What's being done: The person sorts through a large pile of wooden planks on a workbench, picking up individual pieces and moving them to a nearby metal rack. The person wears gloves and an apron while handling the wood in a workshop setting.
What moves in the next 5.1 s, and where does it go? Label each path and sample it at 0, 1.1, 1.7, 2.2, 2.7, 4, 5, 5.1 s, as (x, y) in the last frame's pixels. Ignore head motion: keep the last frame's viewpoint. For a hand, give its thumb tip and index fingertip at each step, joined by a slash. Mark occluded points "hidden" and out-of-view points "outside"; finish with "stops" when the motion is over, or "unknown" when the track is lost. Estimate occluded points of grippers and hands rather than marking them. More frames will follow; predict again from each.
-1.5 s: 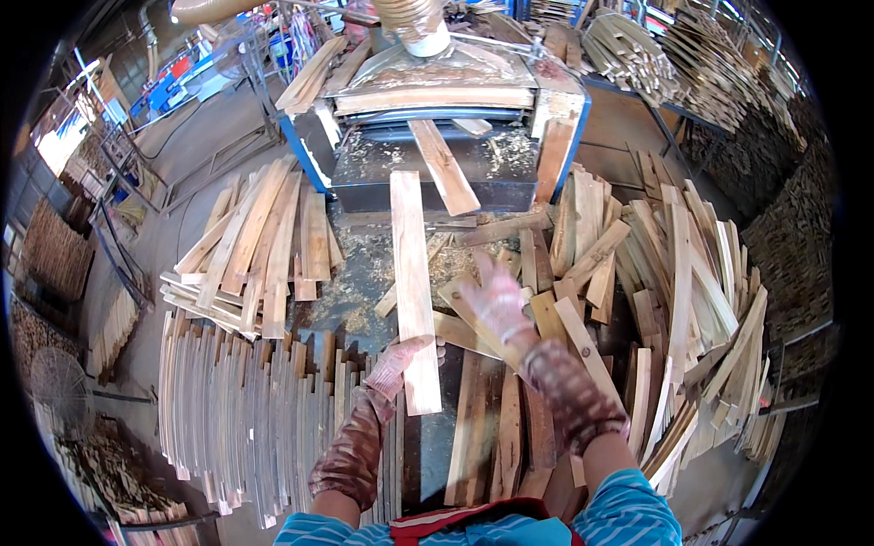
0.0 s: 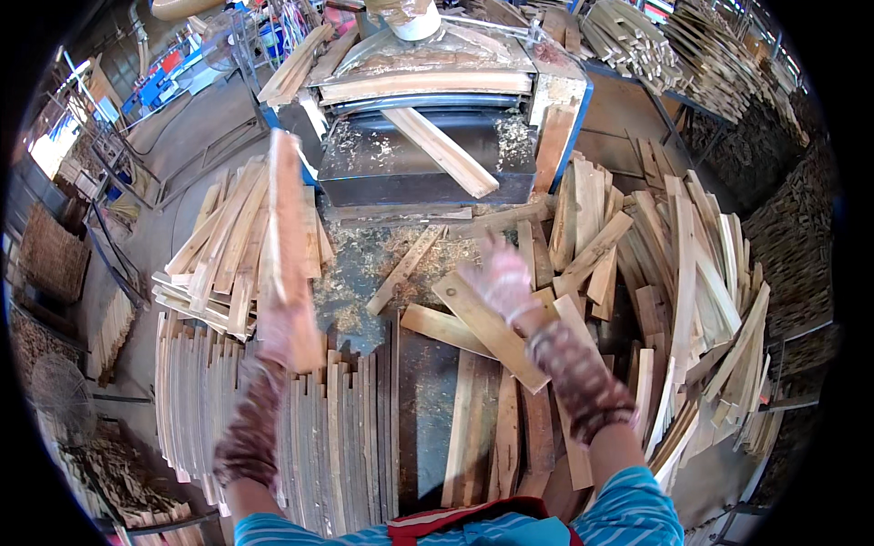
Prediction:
pinkish plank with brown streak: (289, 248) (274, 257) stops
pale cream plank: (440, 152) (311, 337) (224, 228) stops
dark bark-covered plank: (403, 218) (403, 218) (403, 218) (400, 218) (418, 269) (430, 291) (364, 289) (326, 258)
tan plank with dark edge: hidden hidden (399, 211) (400, 209) (418, 257) (429, 356) (397, 384) (401, 382)
left hand: (298, 298)/(285, 277) (281, 328)/(290, 320) (392, 295)/(376, 269) (408, 282)/(388, 253) (277, 224)/(261, 228) (453, 411)/(412, 379) (402, 443)/(398, 415) (407, 445)/(402, 418)
right hand: (457, 268)/(477, 235) (436, 387)/(450, 346) (444, 284)/(455, 260) (454, 231)/(463, 207) (490, 321)/(495, 288) (464, 360)/(465, 345) (420, 338)/(433, 314) (371, 297)/(374, 298)

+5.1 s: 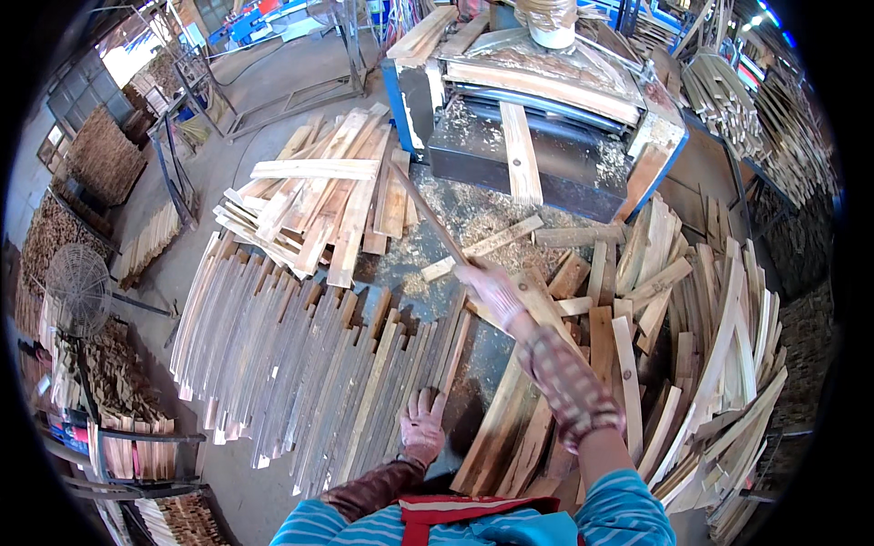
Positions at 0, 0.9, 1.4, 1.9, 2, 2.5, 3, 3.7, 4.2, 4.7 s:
dark bark-covered plank: (432, 218) (390, 192) (417, 305) (466, 371) (473, 375) (508, 363) (624, 432) hidden hidden (629, 424)
pale plank with small knot: (520, 153) (520, 153) (520, 153) (520, 153) (520, 153) (520, 153) (505, 206) (497, 185) (449, 247) (398, 335)
short pink-striped plank: hidden (537, 154) (537, 154) (537, 154) (537, 154) (537, 154) (537, 154) (518, 172) (482, 239) (382, 305)
pale wide plank: hidden hidden hidden (578, 156) (578, 156) (578, 156) (578, 156) (578, 156) (541, 176) (488, 354)
left hand: (435, 421)/(441, 393) (436, 422)/(425, 399) (427, 373)/(423, 352) (466, 370)/(471, 359) (470, 369)/(473, 360) (477, 353)/(484, 348) (497, 271)/(472, 254) (498, 201)/(499, 197) (466, 291)/(460, 271) (405, 347)/(407, 340)
right hand: (458, 268)/(457, 270) (400, 231)/(413, 239) (446, 381)/(477, 343) (486, 440)/(484, 436) (490, 444)/(485, 432) (509, 436)/(507, 426) (600, 499)/(600, 504) (552, 222)/(553, 218) (544, 237)/(533, 241) (503, 369)/(503, 363)

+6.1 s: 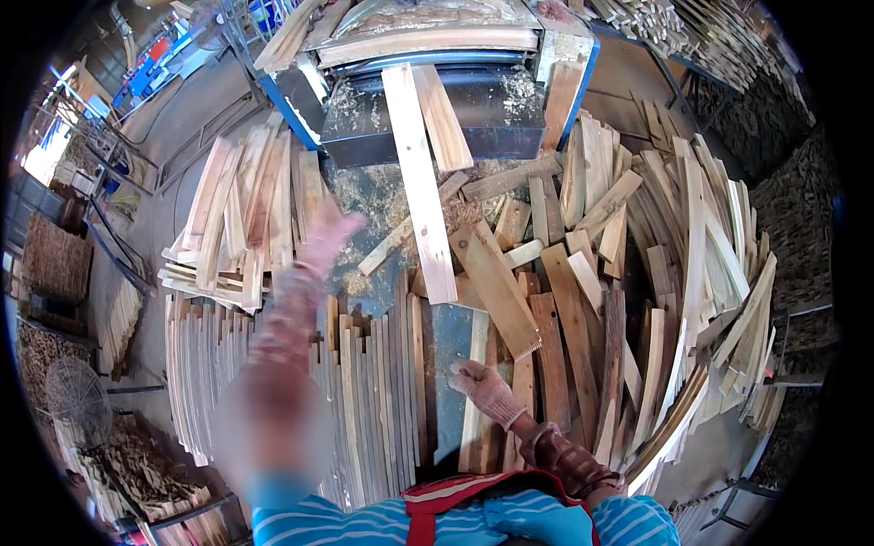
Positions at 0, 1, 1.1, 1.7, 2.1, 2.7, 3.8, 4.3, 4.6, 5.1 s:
long orange-grained plank: (441, 116) (441, 116) (441, 116) (397, 203) (381, 266) (194, 295) (189, 241) stops
wide tan plank with round knot: (494, 289) (494, 289) (494, 289) (471, 278) (468, 270) (470, 281) (407, 344) (362, 372) (223, 304) hidden
smooth tan plank: hidden hidden hidden hidden hidden hidden (477, 287) (476, 326) (483, 317) (534, 286)
left hand: (326, 231)/(302, 205) (347, 208)/(320, 194) (386, 209)/(350, 202) (420, 261)/(431, 250) (408, 360)/(416, 348) (227, 363)/(216, 358) (393, 342)/(419, 330) (370, 379)/(380, 367) (220, 289)/(225, 276) (410, 177)/(410, 180)
right hand: (446, 382)/(448, 370) (499, 363)/(492, 355) (499, 363)/(492, 355) (478, 332)/(491, 301) (491, 331)/(500, 298) (505, 341)/(510, 310) (508, 329)/(510, 311) (527, 377)/(512, 357) (520, 383)/(522, 354) (542, 366)/(557, 342)

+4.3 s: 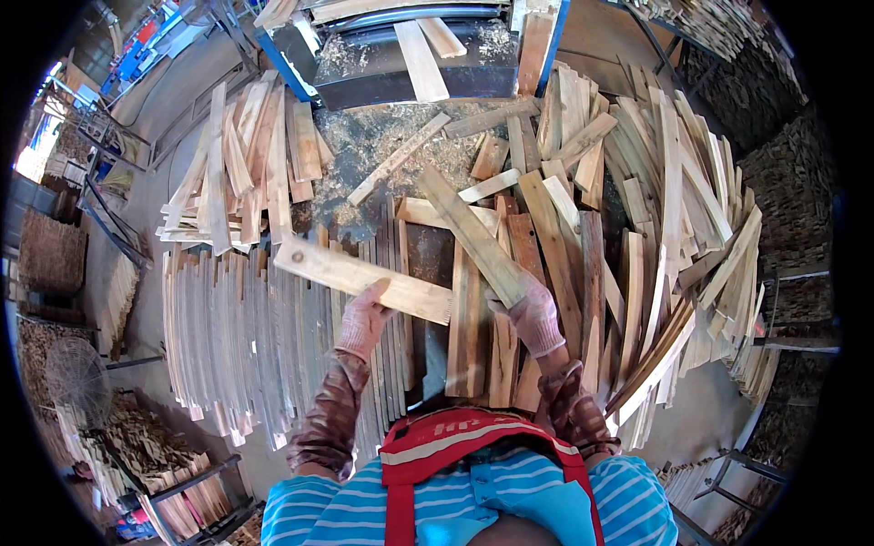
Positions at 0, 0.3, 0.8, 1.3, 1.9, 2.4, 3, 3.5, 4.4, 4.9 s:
dark bark-covered plank: (591, 296) (591, 296) (591, 296) (591, 296) (591, 296) (591, 296) (591, 296) (591, 296) (591, 284) (620, 309)
wide tan plank with round knot: (363, 280) (241, 215) hidden hidden hidden hidden hidden hidden hidden hidden
smooth tan plank: (471, 236) (479, 232) (528, 215) (526, 225) stops
bright white plank: (421, 61) (421, 61) (421, 61) (400, 94) (293, 200) (274, 193) (198, 180) (198, 180) hidden hidden
pale plank with tan edges: (441, 37) (441, 37) (441, 37) (441, 37) (441, 37) (417, 54) (434, 145) (416, 259) (215, 164) hidden
left hand: (370, 283)/(380, 276) (242, 199)/(247, 190) (420, 110)/(420, 117) (408, 157)/(413, 153) (321, 273)/(323, 261) (295, 261)/(297, 253) (405, 235)/(404, 222) (440, 310)/(449, 300) (200, 176)/(189, 168) (459, 298)/(434, 272)
right hand: (516, 282)/(503, 268) (510, 294)/(513, 269) (533, 286)/(548, 263) (520, 292)/(531, 268) (489, 223)/(492, 198) (433, 108)/(452, 78) (443, 244)/(471, 203) (464, 337)/(471, 307) (563, 339)/(593, 315) (590, 357)/(621, 339)

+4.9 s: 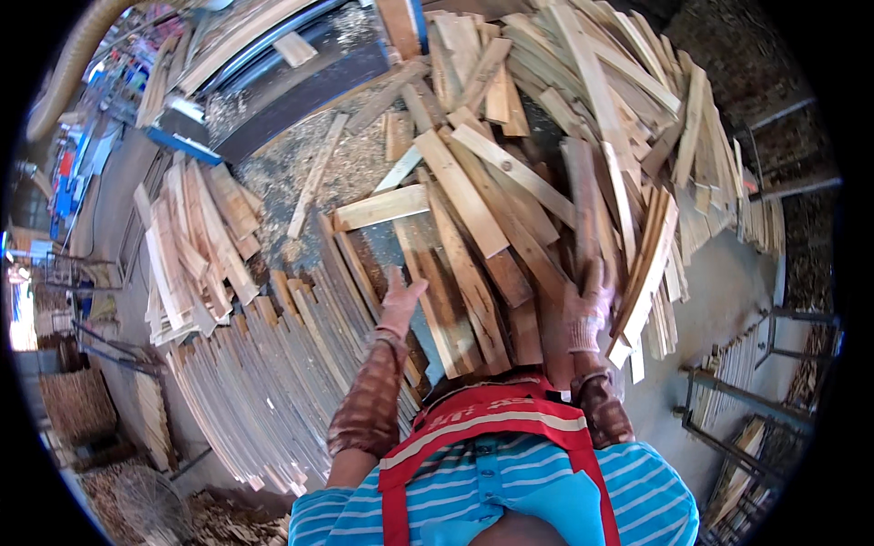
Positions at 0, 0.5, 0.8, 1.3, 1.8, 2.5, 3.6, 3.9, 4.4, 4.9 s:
short yellowish plank: (381, 207) (366, 214) (380, 194) (370, 279) (161, 239) hidden hidden hidden hidden hidden
long pale knotty plank: (295, 49) (295, 49) (295, 49) (295, 49) (295, 49) (296, 135) (327, 238) (303, 316) (255, 317) (143, 266)
left hand: (424, 282)/(393, 266) (447, 289)/(426, 279) (422, 280)/(408, 274) (374, 284)/(383, 278) (161, 249)/(163, 244) (343, 187)/(343, 177) (413, 323)/(413, 323) (291, 347)/(305, 328) (217, 381)/(219, 374) (275, 221)/(276, 221)
right hand: (575, 287)/(598, 256) (404, 227)/(397, 196) (414, 204)/(412, 184) (414, 311)/(408, 270) (422, 300)/(421, 274) (428, 267)/(426, 252) (412, 307)/(413, 300) (427, 349)/(420, 333) (422, 257)/(420, 239) (406, 305)/(406, 287)

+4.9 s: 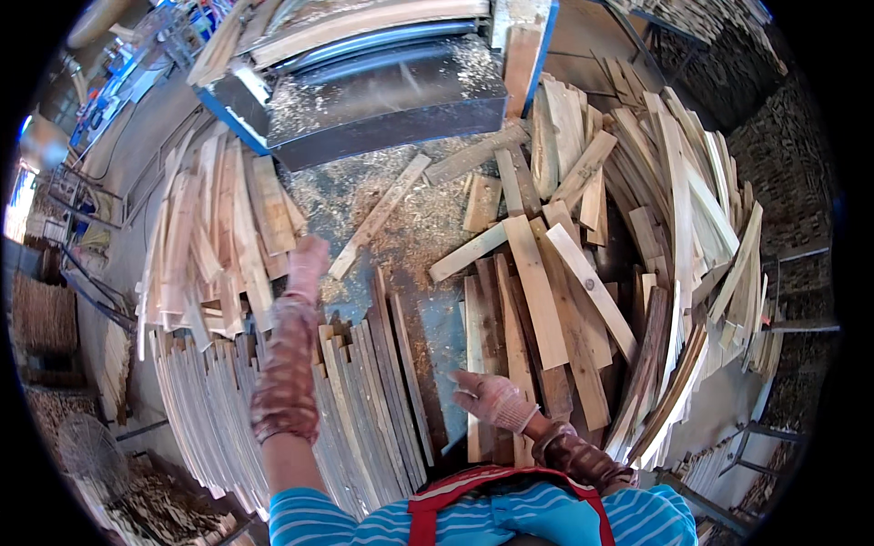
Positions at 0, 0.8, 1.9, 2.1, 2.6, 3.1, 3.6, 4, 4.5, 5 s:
narrow pale slat: (380, 216) (466, 155) (492, 368) (496, 368) (557, 448) (607, 398) (588, 363) (524, 375) (292, 442) (183, 375)
light brown grained plank: (477, 153) (489, 149) (494, 293) (508, 310) (563, 321) (401, 370) (316, 334) (252, 301) (189, 262) hidden
left hand: (323, 247)/(323, 245) (433, 188)/(423, 163) (474, 355)/(477, 339) (476, 369)/(474, 345) (516, 378)/(518, 363) (390, 364)/(394, 343) (340, 292)/(346, 287) (502, 390)/(510, 382) (293, 404)/(307, 402) (225, 352)/(240, 341)
right hand: (457, 396)/(458, 374) (468, 373)/(467, 356) (502, 341)/(488, 332) (519, 355)/(505, 341) (568, 385)/(550, 369) (500, 433)/(499, 411) (525, 400)/(552, 368) (507, 416)/(515, 385) (533, 346)/(546, 311) (536, 349)/(550, 323)

